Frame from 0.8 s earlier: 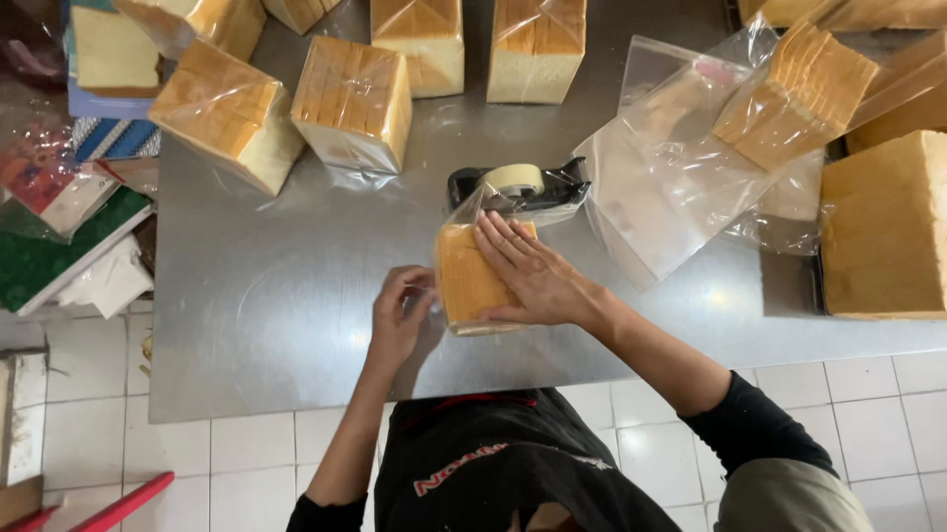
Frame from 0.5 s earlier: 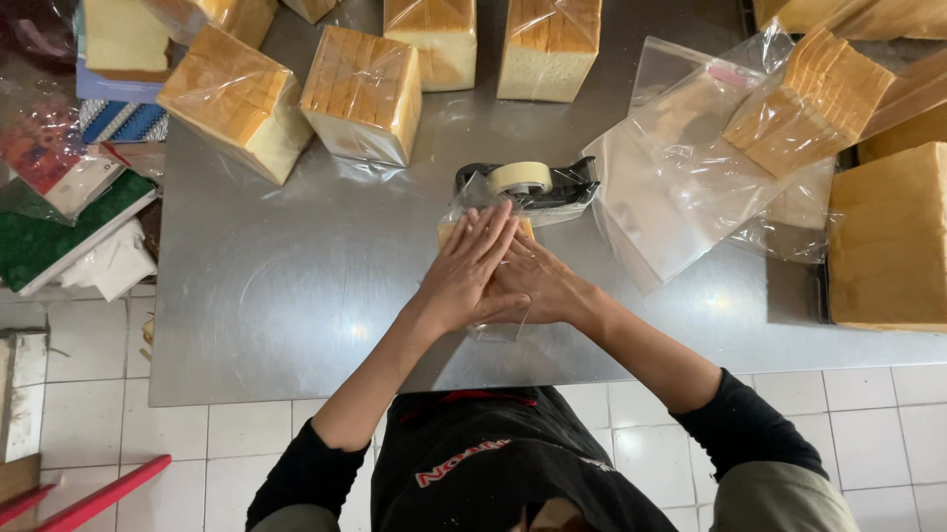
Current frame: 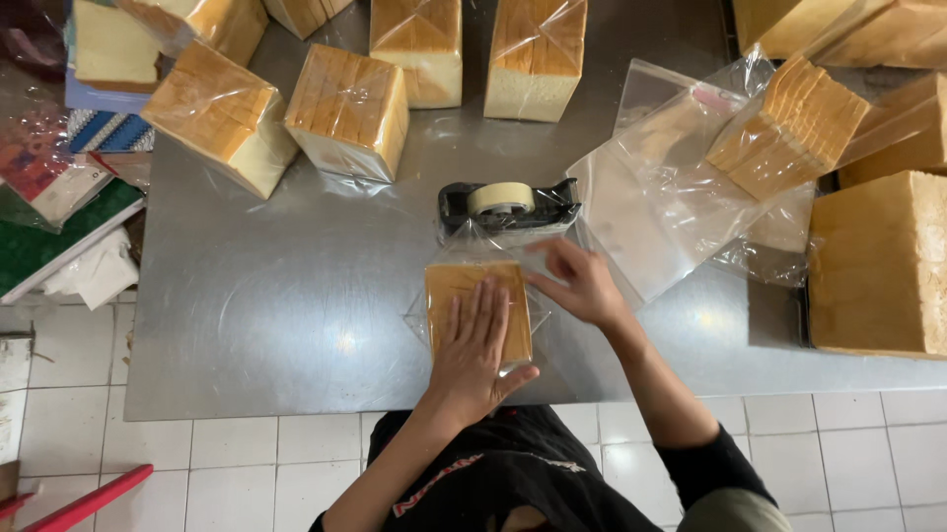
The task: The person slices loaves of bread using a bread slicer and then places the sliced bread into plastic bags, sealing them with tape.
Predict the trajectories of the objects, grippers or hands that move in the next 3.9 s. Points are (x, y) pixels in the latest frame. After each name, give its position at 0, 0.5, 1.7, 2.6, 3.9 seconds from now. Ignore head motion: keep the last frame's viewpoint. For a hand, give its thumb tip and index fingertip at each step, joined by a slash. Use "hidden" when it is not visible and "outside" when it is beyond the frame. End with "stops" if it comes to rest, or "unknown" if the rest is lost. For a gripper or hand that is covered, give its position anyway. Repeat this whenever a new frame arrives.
sliced bread loaf in clear plastic bag: (476, 312) (481, 319) (480, 310) (475, 318) (426, 341)
black tape dispenser: (507, 208) (505, 222) (508, 215) (498, 218) (492, 226)
left hand: (541, 381)/(510, 299) (529, 363)/(519, 294) (528, 343)/(504, 235) (472, 347)/(478, 323) (411, 308)/(412, 276)
right hand: (524, 294)/(539, 285) (552, 212)/(551, 212) (519, 313)/(523, 264) (529, 244)/(531, 232) (485, 415)/(494, 397)

